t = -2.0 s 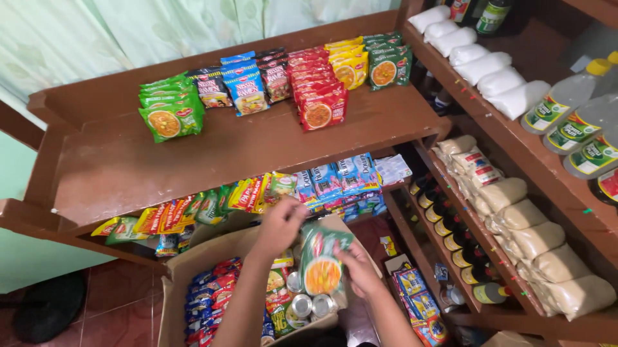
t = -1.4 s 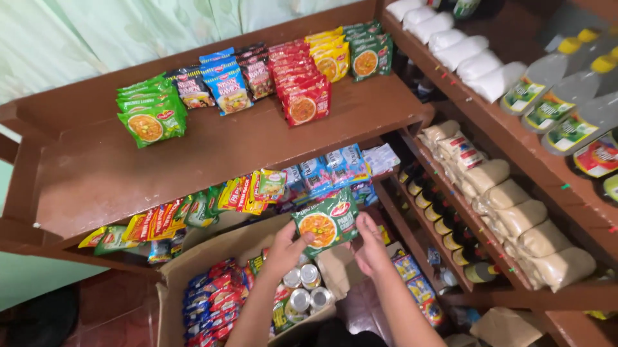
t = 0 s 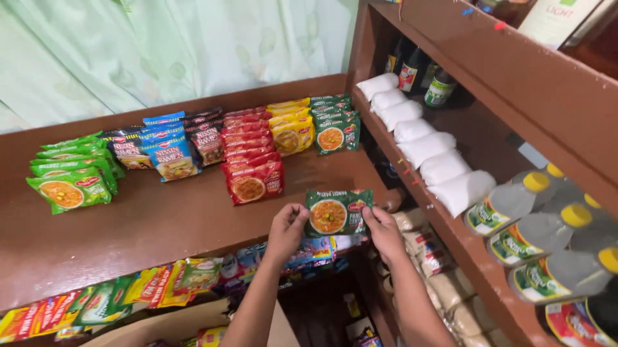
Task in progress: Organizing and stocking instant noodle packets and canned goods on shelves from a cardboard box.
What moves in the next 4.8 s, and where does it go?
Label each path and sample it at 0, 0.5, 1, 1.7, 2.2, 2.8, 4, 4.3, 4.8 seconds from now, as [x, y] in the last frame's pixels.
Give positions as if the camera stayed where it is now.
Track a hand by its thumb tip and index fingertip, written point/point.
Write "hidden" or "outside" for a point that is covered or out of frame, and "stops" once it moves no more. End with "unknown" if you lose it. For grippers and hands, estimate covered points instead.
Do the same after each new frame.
dark green pancit canton packet: [339, 212] [347, 154] [344, 143] [343, 144] [342, 144] [337, 145] stops
left hand: [307, 211]/[308, 214] [332, 160]/[321, 153] [328, 142]/[319, 142] [328, 144]/[317, 141] [336, 146]/[316, 137] [324, 152]/[306, 143] [279, 323]/[280, 296] outside outside
right hand: [366, 210]/[356, 212] [366, 146]/[360, 145] [357, 140]/[365, 137] [353, 142]/[367, 136] [355, 144]/[369, 136] [355, 152]/[372, 139] [298, 277]/[291, 275] [252, 324]/[252, 303] outside

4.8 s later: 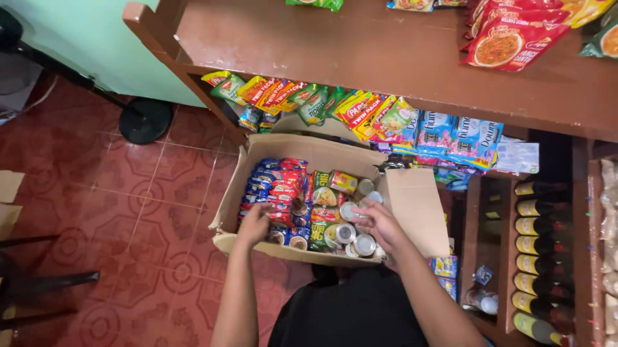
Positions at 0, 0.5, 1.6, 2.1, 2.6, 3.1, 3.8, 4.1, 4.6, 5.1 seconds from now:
red instant noodle packet: hidden hidden [272, 217] [268, 215] [287, 200] [304, 189] [320, 172] [323, 174] [310, 186] [252, 181]
left hand: [267, 213]/[270, 206] [264, 209]/[263, 203] [260, 218]/[266, 209] [259, 211]/[261, 209] [280, 191]/[286, 192] [304, 162]/[305, 164] [296, 164]/[298, 169] [299, 165]/[302, 168] [286, 180]/[289, 180] [222, 177]/[225, 177]
right hand: [366, 209]/[363, 199] [324, 208]/[319, 205] [279, 221]/[282, 223] [272, 224]/[274, 222] [298, 201]/[295, 189] [316, 176]/[311, 176] [346, 174]/[335, 171] [351, 175]/[340, 171] [338, 186]/[325, 183] [276, 180]/[277, 191]

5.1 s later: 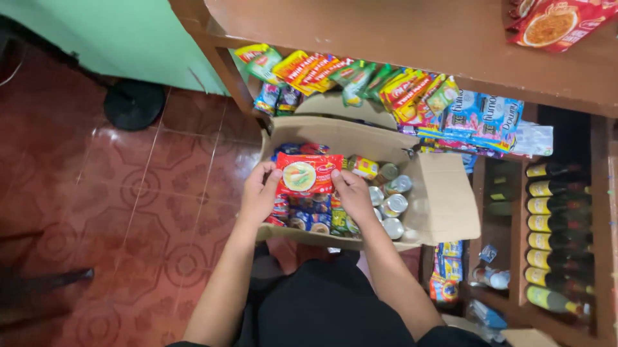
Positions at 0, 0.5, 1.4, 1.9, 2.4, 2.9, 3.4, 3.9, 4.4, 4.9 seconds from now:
red instant noodle packet: [308, 174] [278, 149] [285, 60] outside outside outside outside outside stops
left hand: [278, 170]/[279, 170] [214, 134]/[213, 132] outside outside outside outside outside outside outside outside
right hand: [334, 173]/[332, 184] [275, 144]/[279, 157] [253, 19]/[249, 20] outside outside outside outside outside outside outside

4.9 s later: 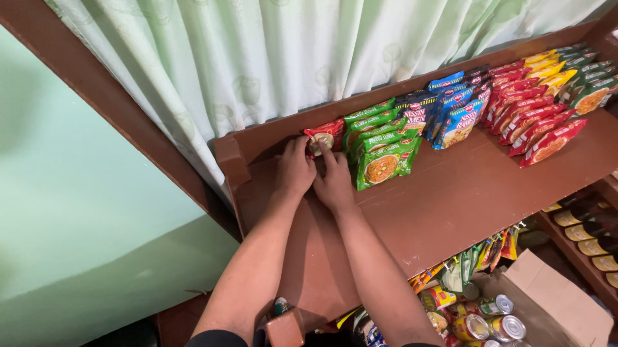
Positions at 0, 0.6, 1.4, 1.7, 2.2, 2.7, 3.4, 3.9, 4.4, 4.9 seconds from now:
red instant noodle packet: [323, 138] [325, 137] [337, 135] stops
left hand: [308, 157]/[307, 136] [313, 150]/[307, 150] outside outside outside outside outside outside outside outside
right hand: [313, 168]/[321, 140] [323, 165]/[323, 145] outside outside outside outside outside outside outside outside

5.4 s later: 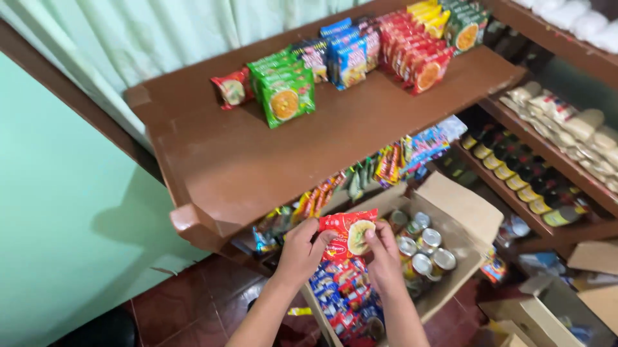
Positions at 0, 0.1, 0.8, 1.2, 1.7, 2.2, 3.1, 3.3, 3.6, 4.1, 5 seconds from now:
red instant noodle packet: [348, 235] [343, 229] [261, 142] [244, 106] [241, 80] [239, 79] [237, 84] [235, 82] [237, 82] [238, 88] [238, 88]
left hand: [334, 231]/[317, 236] [327, 225]/[308, 229] [207, 142]/[204, 145] [231, 111]/[232, 98] [226, 85]/[210, 63] [223, 80]/[214, 65] [207, 72]/[207, 70] [203, 68]/[201, 66] [208, 80]/[209, 68] [186, 96]/[172, 86] [346, 265]/[343, 264]
right hand: [370, 229]/[367, 224] [368, 225]/[366, 222] [277, 145]/[274, 148] [231, 122]/[240, 113] [230, 101]/[234, 78] [225, 103]/[233, 76] [225, 105]/[233, 77] [226, 105]/[234, 77] [226, 105]/[233, 75] [239, 140]/[247, 119] [380, 270]/[379, 266]

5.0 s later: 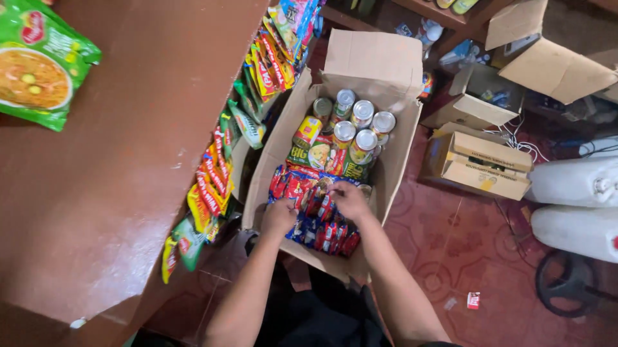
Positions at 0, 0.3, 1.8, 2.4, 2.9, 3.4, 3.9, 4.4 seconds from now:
red instant noodle packet: [311, 196] [299, 202] [291, 204] [232, 247] [25, 275] outside outside outside
left hand: [297, 212]/[294, 211] [297, 218]/[292, 215] [262, 198]/[272, 193] [164, 284]/[170, 283] outside outside outside outside
right hand: [331, 193]/[329, 189] [308, 196]/[303, 187] [319, 188]/[307, 180] [274, 197]/[280, 196] [41, 180]/[67, 163] outside outside outside

